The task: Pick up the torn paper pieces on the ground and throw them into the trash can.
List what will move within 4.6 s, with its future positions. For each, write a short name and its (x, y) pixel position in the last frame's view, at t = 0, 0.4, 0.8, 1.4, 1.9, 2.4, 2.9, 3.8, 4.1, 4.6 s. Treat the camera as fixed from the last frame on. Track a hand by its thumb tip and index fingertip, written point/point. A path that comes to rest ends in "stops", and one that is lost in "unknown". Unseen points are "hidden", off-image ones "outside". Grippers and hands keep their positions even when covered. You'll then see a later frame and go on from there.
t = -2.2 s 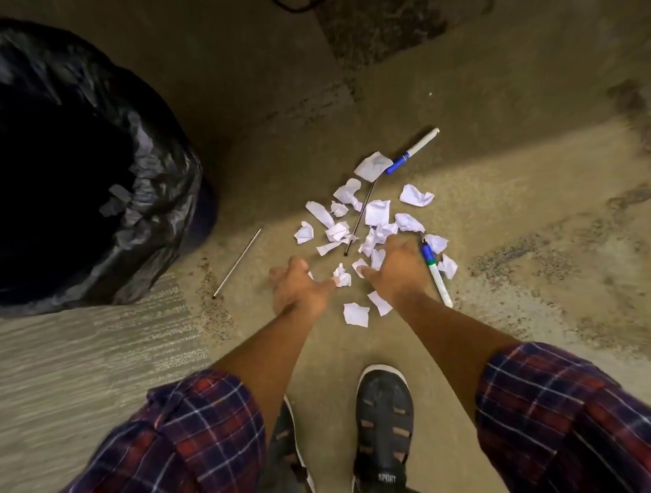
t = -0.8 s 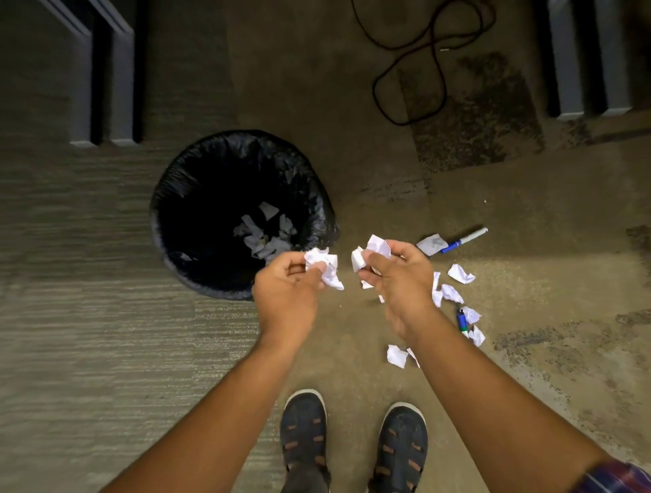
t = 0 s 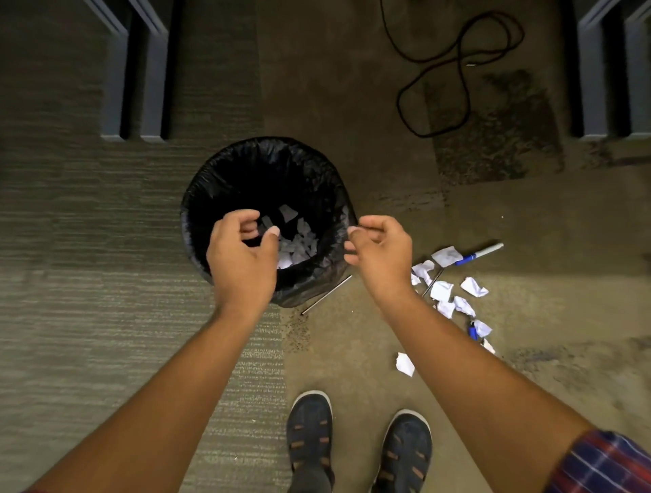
bunch of torn white paper: (405, 364) (405, 364) (405, 364) (402, 362) (381, 349) (377, 330) (373, 314) (365, 288) (360, 312) (339, 278)
torn white paper piece: (426, 362) (426, 362) (426, 362) (426, 360) (422, 358) (377, 324) hidden hidden hidden hidden
bunch of torn white paper: (409, 298) (409, 298) (409, 298) (409, 298) (409, 298) (409, 298) (407, 298) (391, 304) (409, 310) (406, 254)
left hand: (273, 227)/(256, 215) (396, 328)/(391, 304) (404, 365)/(388, 351) (393, 357)/(391, 357) (385, 337)/(389, 342) (385, 304)/(398, 321) (353, 302)/(363, 300) (367, 292)/(365, 298) (364, 315)/(362, 307) (344, 277)/(344, 270)
right hand: (353, 230)/(360, 224) (459, 306)/(460, 301) (446, 356)/(446, 349) (432, 364)/(427, 345) (429, 350)/(425, 347) (383, 318)/(388, 320) (403, 310)/(409, 299) (405, 307)/(396, 297) (406, 311)/(407, 308) (396, 252)/(401, 251)

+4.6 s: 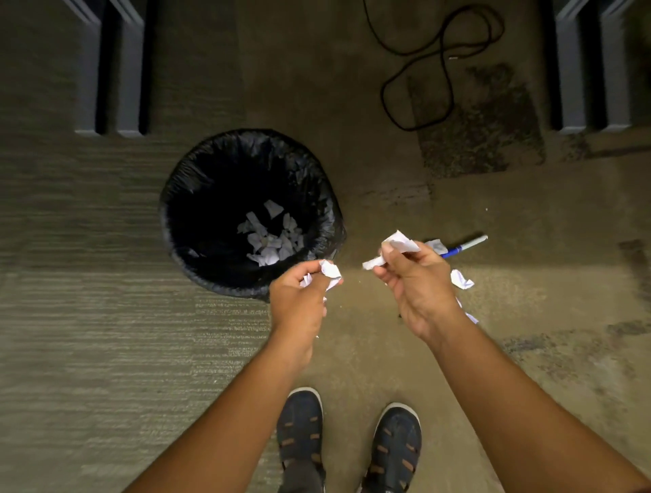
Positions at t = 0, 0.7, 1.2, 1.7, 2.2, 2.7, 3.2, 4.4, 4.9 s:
bunch of torn white paper: (325, 273) (234, 229) (281, 241) hidden hidden hidden hidden hidden hidden
bunch of torn white paper: (393, 248) (279, 218) hidden hidden hidden hidden hidden hidden hidden
bunch of torn white paper: (404, 271) (404, 271) (404, 271) (404, 271) (404, 271) (404, 283) (387, 290) (282, 254) (244, 236)
bunch of torn white paper: (430, 286) (430, 286) (430, 286) (430, 286) (430, 286) (423, 287) (424, 288) (339, 238) (281, 228)
left hand: (330, 272)/(330, 265) (234, 222)/(231, 218) (254, 202)/(252, 192) (385, 267)/(384, 252) (398, 291)/(414, 260) (396, 283)/(396, 279) (381, 298)/(380, 301) (291, 263)/(287, 263) (246, 241)/(230, 224)
right hand: (382, 246)/(387, 244) (296, 226)/(299, 204) (357, 232)/(367, 213) (431, 295)/(440, 276) (434, 307)/(448, 285) (428, 303)/(427, 288) (434, 297)/(430, 292) (336, 254)/(335, 247) (277, 227)/(294, 216)

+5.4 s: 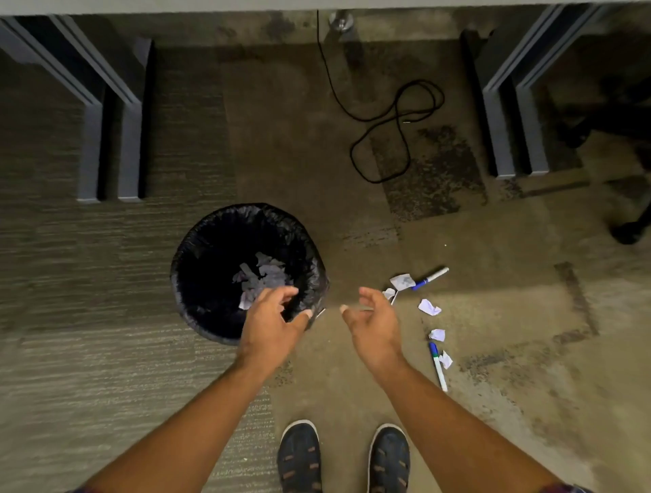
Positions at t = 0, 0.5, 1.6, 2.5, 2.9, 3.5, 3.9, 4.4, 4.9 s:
bunch of torn white paper: (390, 340) (390, 340) (398, 325) (378, 284) (385, 278) (394, 269) (388, 326) (395, 322) (377, 311)
flat torn white paper piece: (403, 282) (403, 282) (403, 282) (403, 282) (405, 280) (393, 269) (388, 327) (395, 322) (377, 311)
bunch of torn white paper: (447, 360) hidden (459, 333) (425, 305) (445, 303) (458, 315) (436, 334) (443, 329) (417, 314)
left hand: (309, 311)/(298, 291) (393, 335)/(385, 317) (401, 326)/(403, 321) (380, 283)/(377, 286) (415, 287)/(398, 275) (393, 274)/(397, 268) (392, 327)/(391, 319) (398, 321)/(397, 320) (388, 308)/(390, 314)
right hand: (343, 308)/(357, 291) (457, 358)/(459, 337) (456, 334)/(453, 330) (429, 310)/(428, 303) (445, 304)/(442, 300) (451, 315)/(449, 311) (428, 342)/(433, 330) (440, 328)/(442, 327) (407, 316)/(407, 312)

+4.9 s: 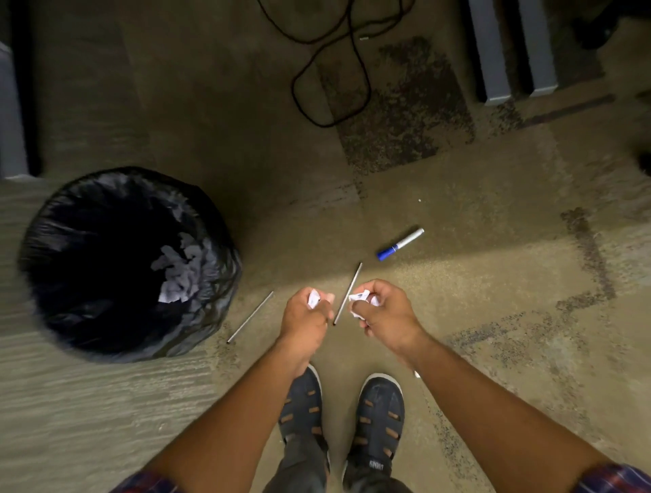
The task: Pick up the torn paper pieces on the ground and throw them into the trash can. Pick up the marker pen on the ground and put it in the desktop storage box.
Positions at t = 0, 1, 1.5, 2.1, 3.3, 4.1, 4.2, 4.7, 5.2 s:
white marker with blue cap: (401, 244) (401, 244) (401, 244) (401, 244) (396, 266) hidden hidden hidden hidden
white marker with blue cap and green band: (418, 342) (418, 342) (418, 342) (418, 342) (441, 315) hidden hidden hidden hidden
bunch of torn white paper: (313, 299) (148, 290) hidden hidden hidden hidden hidden hidden hidden
bunch of torn white paper: (364, 301) (141, 279) hidden hidden hidden hidden hidden hidden hidden
left hand: (326, 296)/(326, 304) (115, 273)/(121, 270) (255, 253)/(256, 242) (372, 272)/(372, 262) (396, 266)/(393, 264) unknown
right hand: (350, 305)/(351, 300) (145, 267)/(164, 241) (292, 267)/(294, 250) (413, 320)/(421, 313) (440, 300)/(446, 298) unknown

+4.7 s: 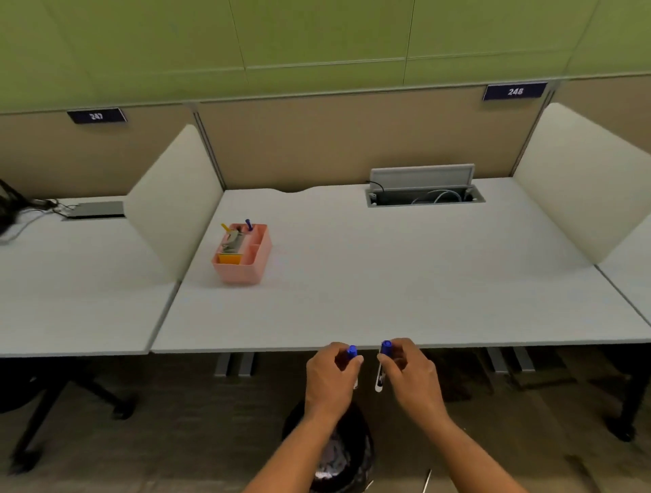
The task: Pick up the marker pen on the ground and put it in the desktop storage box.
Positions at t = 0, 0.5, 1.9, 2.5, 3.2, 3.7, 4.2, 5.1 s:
white marker with blue cap: (354, 364) (211, 322) (230, 200) (238, 205) (244, 218) stops
white marker with blue cap and green band: (382, 367) (249, 321) (249, 196) (251, 213) (255, 220) stops
left hand: (360, 356)/(356, 353) (212, 314)/(209, 303) (228, 194)/(226, 189) (235, 200)/(234, 196) (243, 215)/(245, 212) (240, 220)/(236, 209) (249, 260)/(244, 239) (321, 417)/(321, 376)
right hand: (378, 356)/(385, 347) (253, 314)/(253, 307) (252, 195)/(259, 189) (254, 211)/(253, 209) (255, 215)/(257, 217) (259, 224)/(270, 219) (275, 269)/(297, 255) (387, 467)/(425, 456)

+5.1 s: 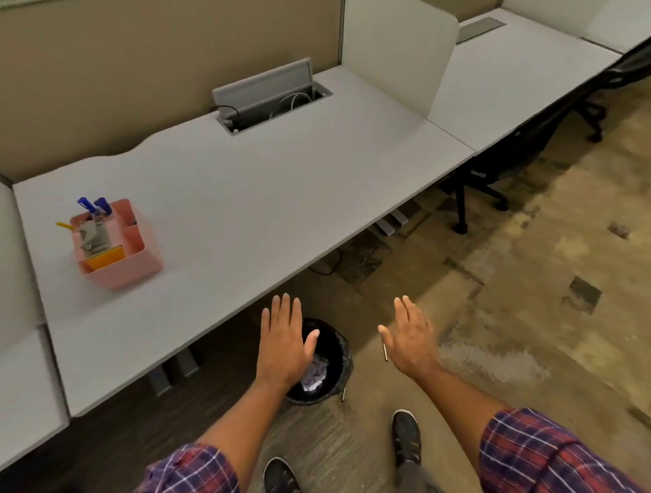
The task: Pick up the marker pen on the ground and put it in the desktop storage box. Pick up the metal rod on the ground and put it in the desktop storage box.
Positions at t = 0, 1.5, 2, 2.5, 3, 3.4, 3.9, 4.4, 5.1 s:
thin metal rod: (344, 393) (348, 368) (359, 364) (383, 345) (393, 302) (392, 301) (294, 329) (139, 352) (72, 192)
thin metal rod: (384, 349) (383, 342) (384, 347) (382, 331) (389, 304) (388, 303) (298, 326) (160, 345) (99, 201)
left hand: (320, 331)/(297, 303) (350, 372)/(344, 371) (359, 366)/(360, 367) (382, 343)/(382, 341) (394, 304)/(394, 303) (386, 297)/(386, 297) (295, 322)/(303, 321) (160, 341)/(167, 336) (62, 232)/(65, 227)
right hand: (385, 327)/(402, 302) (386, 348)/(390, 350) (389, 355)/(390, 357) (396, 342)/(389, 339) (404, 316)/(400, 314) (397, 317)/(394, 315) (289, 320)/(282, 312) (140, 326)/(136, 329) (92, 178)/(88, 176)

